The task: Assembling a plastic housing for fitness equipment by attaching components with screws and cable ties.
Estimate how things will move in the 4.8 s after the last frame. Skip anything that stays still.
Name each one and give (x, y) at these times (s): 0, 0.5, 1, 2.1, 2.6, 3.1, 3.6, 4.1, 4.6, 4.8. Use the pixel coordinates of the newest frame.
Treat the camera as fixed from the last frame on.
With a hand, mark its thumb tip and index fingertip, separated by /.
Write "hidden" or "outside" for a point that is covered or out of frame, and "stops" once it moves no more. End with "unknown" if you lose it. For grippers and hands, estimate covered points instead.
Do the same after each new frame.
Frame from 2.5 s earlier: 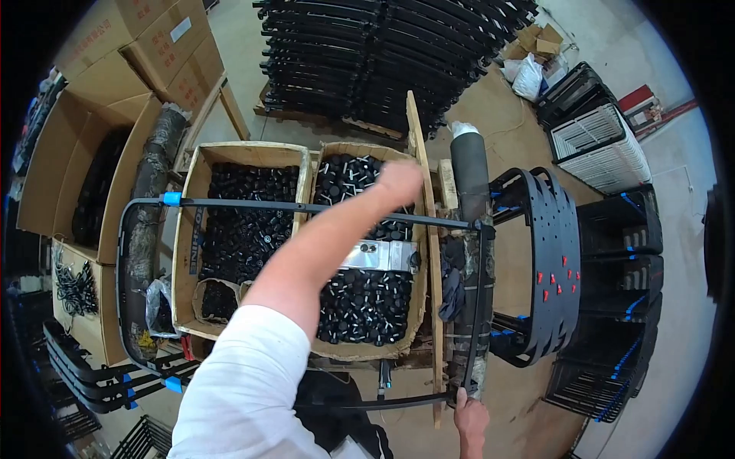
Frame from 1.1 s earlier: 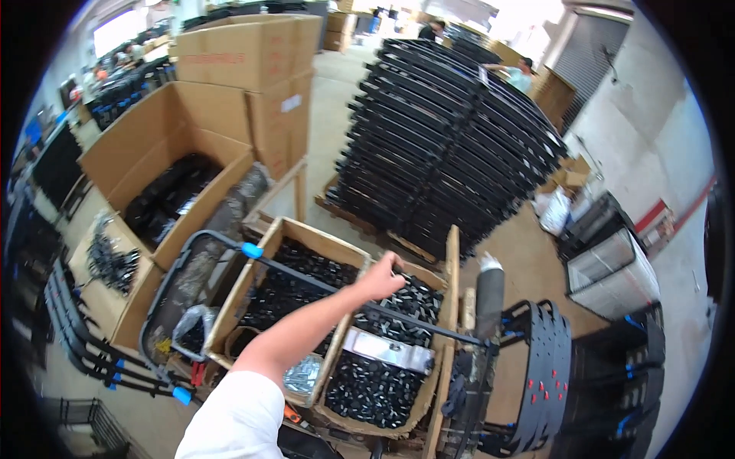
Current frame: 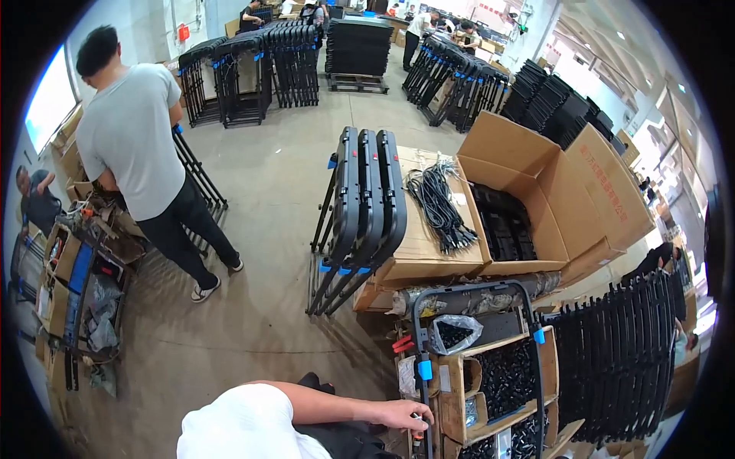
black U-shaped metal frame with blue clips: (480, 396) (488, 393) (489, 392) (487, 398) (486, 401) (486, 401) (481, 409) (474, 417) (475, 409) (474, 403)
black knob screw: (418, 415) (416, 409) (431, 416) (447, 432) (531, 395) (555, 379) (548, 414) (549, 409) hidden hidden
black knob screw: hidden hidden hidden hidden (419, 411) (404, 424) (437, 441) (431, 457) outside outside
left hand: (429, 427)/(433, 425) (422, 422)/(427, 416) (436, 427)/(441, 421) (450, 426)/(431, 441) (419, 424)/(421, 411) (406, 430)/(408, 421) (436, 448)/(441, 437) outside/(436, 454) outside outside
right hand: outside outside outside (442, 437)/(459, 419) (531, 404)/(537, 394) (554, 383)/(557, 374) (545, 417)/(548, 410) (552, 406)/(552, 409) (550, 405)/(552, 402) (554, 399)/(553, 405)

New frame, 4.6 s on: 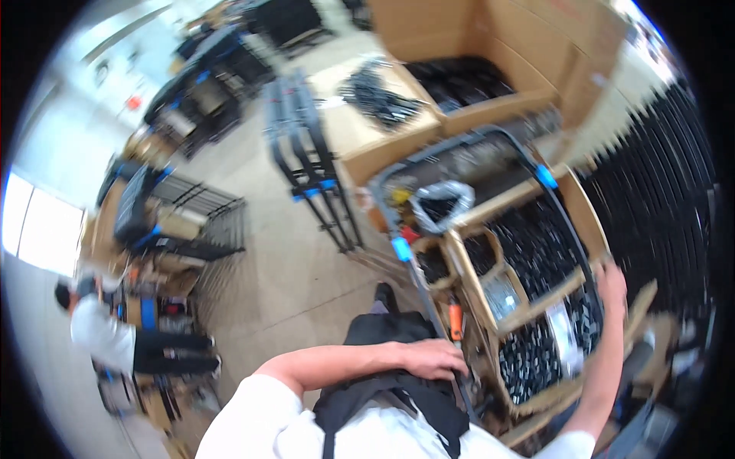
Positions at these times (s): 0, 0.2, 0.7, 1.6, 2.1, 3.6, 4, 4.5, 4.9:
black U-shaped metal frame with blue clips: (505, 287) (506, 281) (506, 262) (508, 259) (519, 259) (509, 257) (506, 258) (509, 256) (496, 259)
left hand: (450, 379)/(464, 375) (456, 375)/(473, 368) (466, 364)/(477, 361) (460, 369)/(477, 359) (469, 376)/(483, 373) (468, 371)/(477, 372) (462, 370)/(485, 358) (471, 372)/(479, 367) (447, 301)/(455, 284)
right hand: (600, 266)/(603, 263) (605, 257)/(609, 267) (603, 260)/(614, 273) (600, 272)/(612, 266) (609, 310)/(613, 305) (605, 278)/(608, 275) (594, 280)/(601, 270) (592, 269)/(608, 267) (473, 366)/(480, 353)

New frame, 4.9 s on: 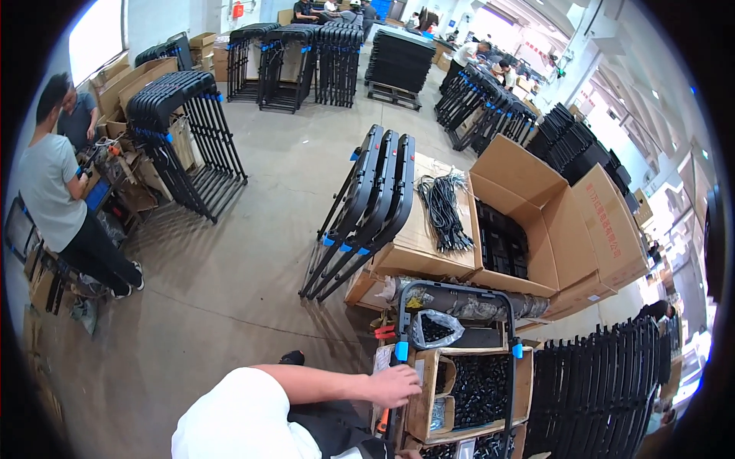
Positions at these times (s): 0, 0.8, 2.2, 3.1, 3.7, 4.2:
left hand: (406, 403)/(419, 394) (394, 386)/(409, 378) (382, 382)/(400, 377) stops
right hand: (402, 458)/(409, 451) outside outside outside outside outside

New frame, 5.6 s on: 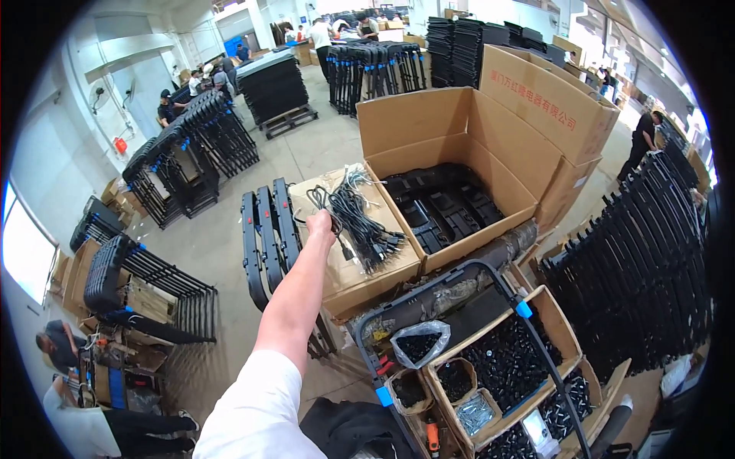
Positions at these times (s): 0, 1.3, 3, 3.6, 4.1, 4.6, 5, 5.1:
black power cord with wire leads: (326, 218) (301, 381) (258, 423) (271, 424) (300, 415) (300, 420) (303, 430) (307, 428)
left hand: (325, 213)/(327, 211) (306, 388)/(317, 401) (248, 372)/(272, 378) (255, 392)/(258, 388) (255, 388)/(258, 382) (270, 397)/(259, 382) (271, 401)/(277, 393) (281, 413)/(289, 411)
right hand: outside (287, 346)/(288, 352) (267, 442)/(261, 430) (288, 441)/(285, 430) (310, 429)/(308, 420) (313, 433)/(309, 424) (321, 441)/(315, 433) (323, 441)/(318, 433)

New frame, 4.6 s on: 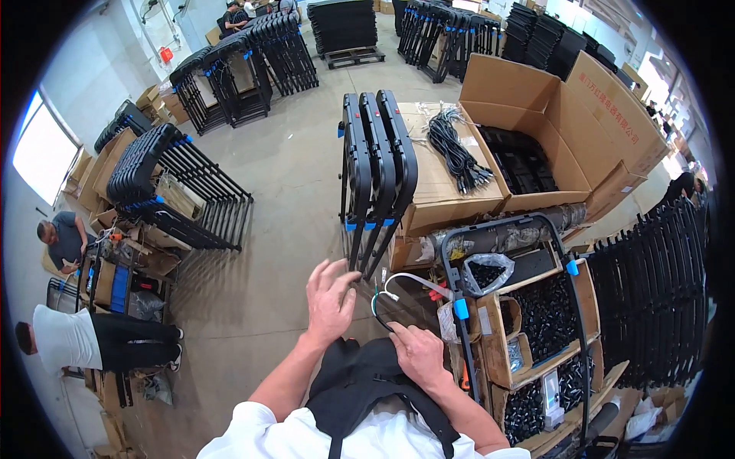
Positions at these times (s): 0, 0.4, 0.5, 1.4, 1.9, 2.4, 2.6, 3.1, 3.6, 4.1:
black power cord with wire leads: (382, 321) (384, 332) (386, 332) (401, 333) (414, 307) (418, 297) (418, 298) (419, 294) stops
left hand: (351, 292)/(347, 271) (358, 294)/(365, 287) (361, 312)/(366, 312) (400, 320)/(399, 319) (423, 289)/(424, 291) (435, 276)/(435, 279) stops
right hand: (393, 337)/(392, 326) (399, 348)/(397, 337) (401, 349)/(399, 338) (404, 344)/(399, 338) (417, 305)/(411, 314) (424, 293)/(416, 298) (424, 294)/(416, 300) (425, 288)/(416, 295) (427, 283)/(417, 291) (431, 284)/(420, 287)

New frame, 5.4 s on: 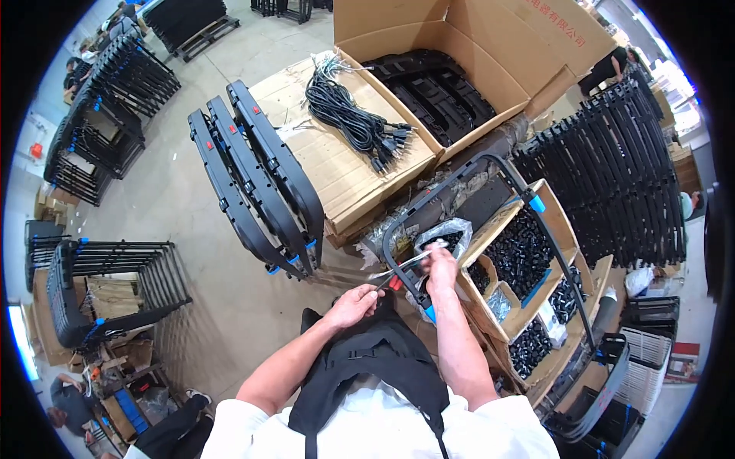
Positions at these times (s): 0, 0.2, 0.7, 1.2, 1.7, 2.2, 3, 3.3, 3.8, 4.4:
black power cord with wire leads: (393, 277) (400, 266) (404, 249) (398, 246) (402, 255) (407, 247) (412, 239) (412, 244) (411, 245) (415, 240)
small black plastic cord clip: hidden hidden hidden hidden hidden (430, 242) (412, 312) (399, 287) (393, 279) (385, 265)
left hand: (373, 294)/(378, 301) (371, 291)/(374, 292) (381, 278)/(379, 281) (383, 275)/(382, 279) (383, 275)/(382, 278) (388, 274)/(386, 275) (397, 269)/(394, 267) (397, 269)/(395, 270) (399, 267)/(390, 274) (393, 273)/(394, 269)
right hand: (433, 244)/(425, 247) (470, 221)/(460, 222) (419, 218)/(419, 230) (417, 212)/(415, 222) (429, 256)/(427, 251) (431, 250)/(432, 245) (419, 314)/(413, 310) (406, 285)/(401, 283) (402, 264)/(397, 268) (394, 266)/(388, 254)

